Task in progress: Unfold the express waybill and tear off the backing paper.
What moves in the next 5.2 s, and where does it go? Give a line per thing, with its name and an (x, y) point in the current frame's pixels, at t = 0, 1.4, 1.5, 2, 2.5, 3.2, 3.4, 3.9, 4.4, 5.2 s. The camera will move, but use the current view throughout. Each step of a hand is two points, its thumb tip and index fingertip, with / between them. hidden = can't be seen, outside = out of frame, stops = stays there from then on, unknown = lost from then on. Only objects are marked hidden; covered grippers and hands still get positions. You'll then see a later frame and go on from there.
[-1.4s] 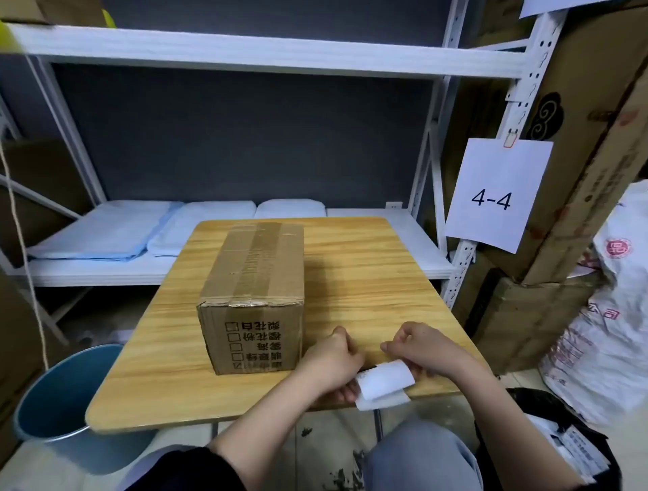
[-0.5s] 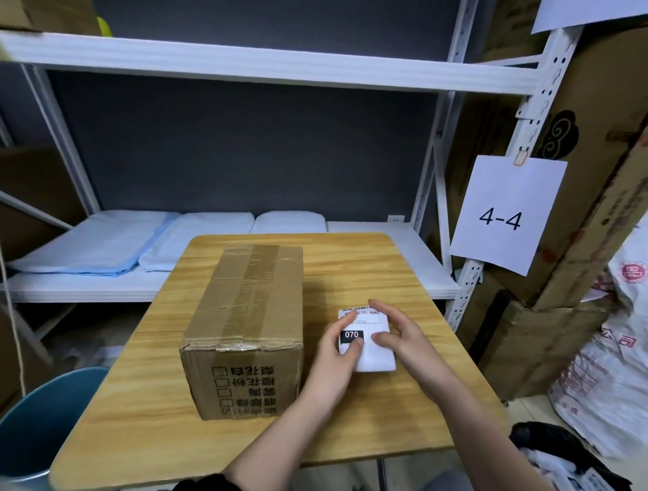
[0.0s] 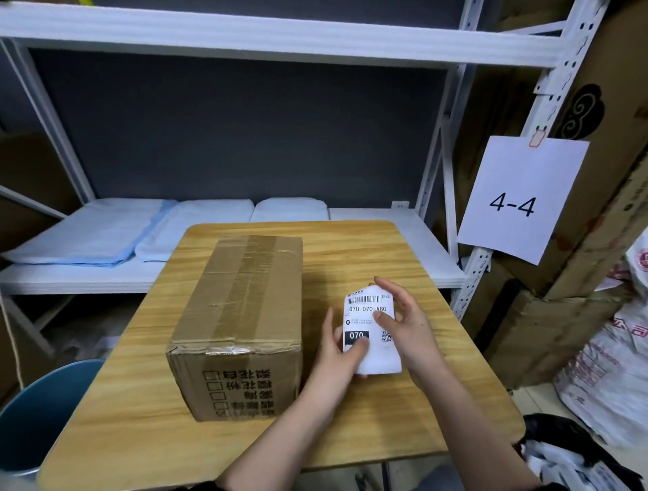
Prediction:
white printed express waybill: (371, 330) (384, 312) (384, 313) (385, 316) (385, 315) (382, 335) (379, 334) (376, 325) (382, 320) (404, 314)
left hand: (364, 339)/(335, 303) (367, 327)/(369, 319) (367, 322)/(366, 319) (369, 315)/(372, 310) (367, 309)/(368, 306) (370, 309)/(376, 309) (370, 308)/(377, 306) (375, 309)/(377, 309) (381, 312)/(382, 315) (355, 315)/(364, 320)
right hand: (376, 315)/(374, 282) (371, 323)/(364, 308) (372, 326)/(365, 304) (377, 319)/(370, 297) (380, 316)/(379, 306) (380, 307)/(376, 303) (380, 308)/(376, 306) (378, 310)/(377, 308) (387, 305)/(386, 309) (421, 304)/(415, 309)

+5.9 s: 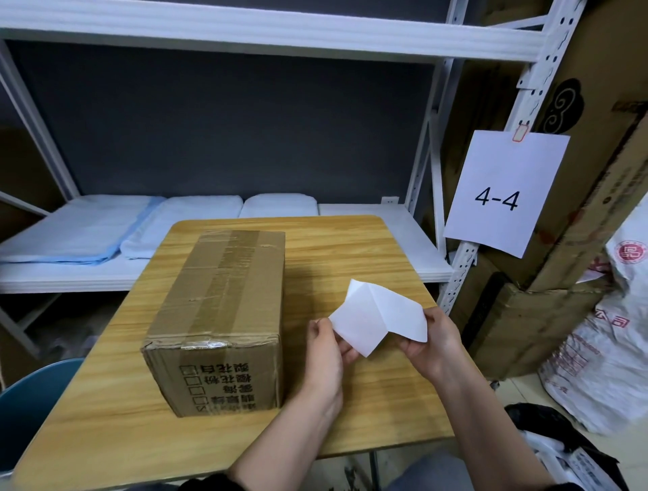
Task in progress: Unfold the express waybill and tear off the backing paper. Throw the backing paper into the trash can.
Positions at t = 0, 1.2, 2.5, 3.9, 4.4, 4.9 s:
white printed express waybill: (400, 312) (416, 306) (448, 305) (424, 302) (474, 319) (549, 341)
blank white backing paper: (357, 321) (353, 320) (341, 330) (365, 330) (407, 338) (481, 360)
left hand: (328, 320)/(339, 316) (314, 328)/(328, 321) (315, 329)/(327, 322) (341, 319)/(350, 324) (381, 324)/(390, 327) (458, 337)/(473, 345)
right hand: (413, 315)/(410, 312) (440, 314)/(433, 309) (458, 308)/(444, 293) (427, 289)/(417, 281) (471, 308)/(467, 307) (548, 323)/(548, 328)

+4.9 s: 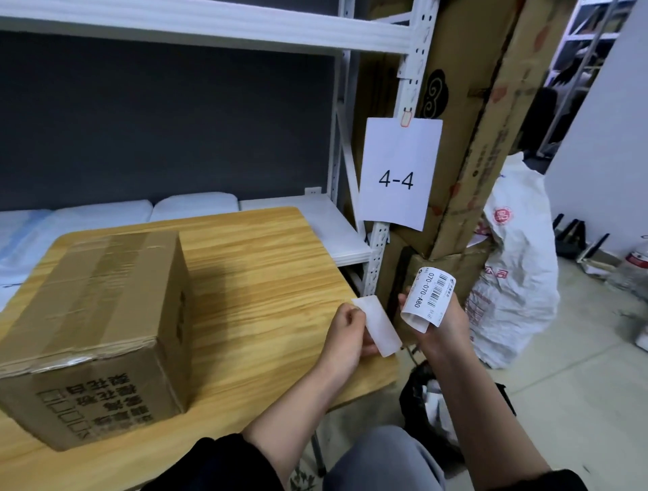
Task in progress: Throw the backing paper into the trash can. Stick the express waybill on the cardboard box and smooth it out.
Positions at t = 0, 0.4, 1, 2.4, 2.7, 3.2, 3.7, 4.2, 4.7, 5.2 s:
white printed express waybill: (429, 298) (510, 322) (525, 359) (477, 283) (425, 250) (311, 192) (114, 150) (74, 188) (86, 237) (98, 247)
blank white backing paper: (378, 325) (454, 347) (460, 358) hidden hidden hidden hidden hidden hidden hidden
left hand: (359, 308)/(369, 312) (438, 329)/(442, 339) (458, 360)/(454, 367) (501, 277)/(461, 268) (415, 227)/(403, 218) (268, 161)/(286, 164) (77, 138)/(101, 148) (38, 160)/(46, 151) (58, 224)/(63, 184) (66, 246)/(76, 203)
right hand: (428, 282)/(427, 286) (506, 312)/(502, 312) (509, 353)/(510, 359) (502, 275)/(493, 277) (461, 231)/(451, 232) (369, 153)/(359, 156) (146, 144)/(135, 149) (60, 220)/(69, 223) (101, 220)/(103, 195) (98, 250)/(115, 199)

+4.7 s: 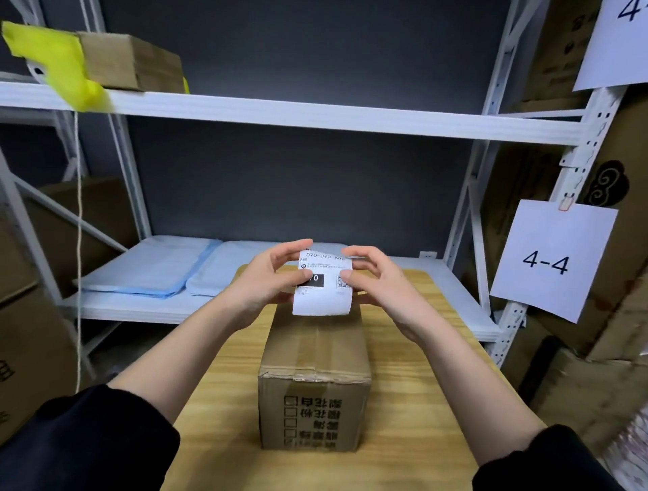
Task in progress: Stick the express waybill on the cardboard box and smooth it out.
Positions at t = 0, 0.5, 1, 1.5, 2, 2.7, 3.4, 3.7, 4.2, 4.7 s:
white printed express waybill: (324, 282) (325, 291) (322, 307) (320, 317) stops
left hand: (312, 271)/(314, 242) (312, 287)/(314, 256) (306, 299)/(312, 277) (306, 310)/(311, 278) (312, 318)/(313, 309) (308, 320)/(304, 311) (309, 321)/(302, 312) (314, 319)/(302, 318) (300, 291)/(307, 273) (311, 311)/(315, 294)
right hand: (341, 273)/(340, 254) (331, 294)/(337, 256) (334, 302)/(332, 278) (333, 312)/(333, 282) (326, 317)/(328, 307) (322, 316)/(332, 313) (324, 319)/(329, 315) (326, 319)/(336, 309) (344, 282)/(334, 271) (330, 315)/(326, 294)

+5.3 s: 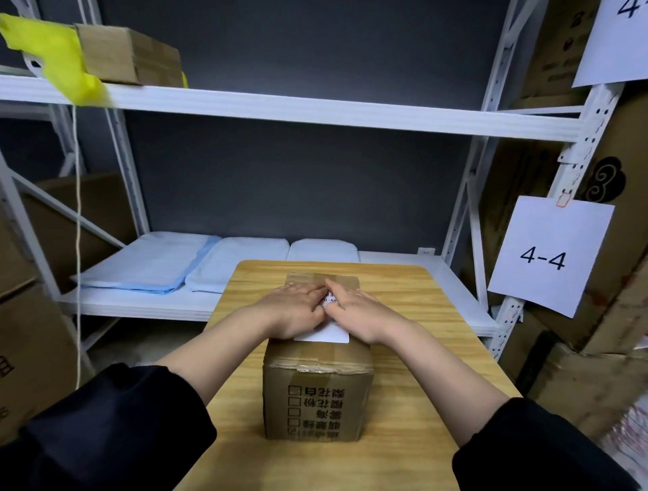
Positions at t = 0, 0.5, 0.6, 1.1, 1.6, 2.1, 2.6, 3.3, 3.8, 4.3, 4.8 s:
white printed express waybill: (327, 318) (323, 312) (324, 312) (315, 314) stops
left hand: (329, 304)/(329, 283) (319, 305)/(310, 279) (318, 311)/(318, 283) (302, 320)/(307, 295) (310, 332)/(317, 301) (308, 335)/(305, 296) (314, 349)/(316, 312) (311, 373)/(307, 317) (320, 335)/(318, 301) (309, 334)/(305, 299) (316, 353)/(318, 315)
right hand: (327, 302)/(324, 276) (338, 304)/(337, 280) (334, 311)/(326, 287) (328, 321)/(321, 296) (326, 330)/(314, 301) (329, 336)/(323, 300) (326, 350)/(318, 313) (332, 361)/(325, 319) (318, 339)/(314, 304) (339, 333)/(338, 300) (334, 358)/(330, 317)

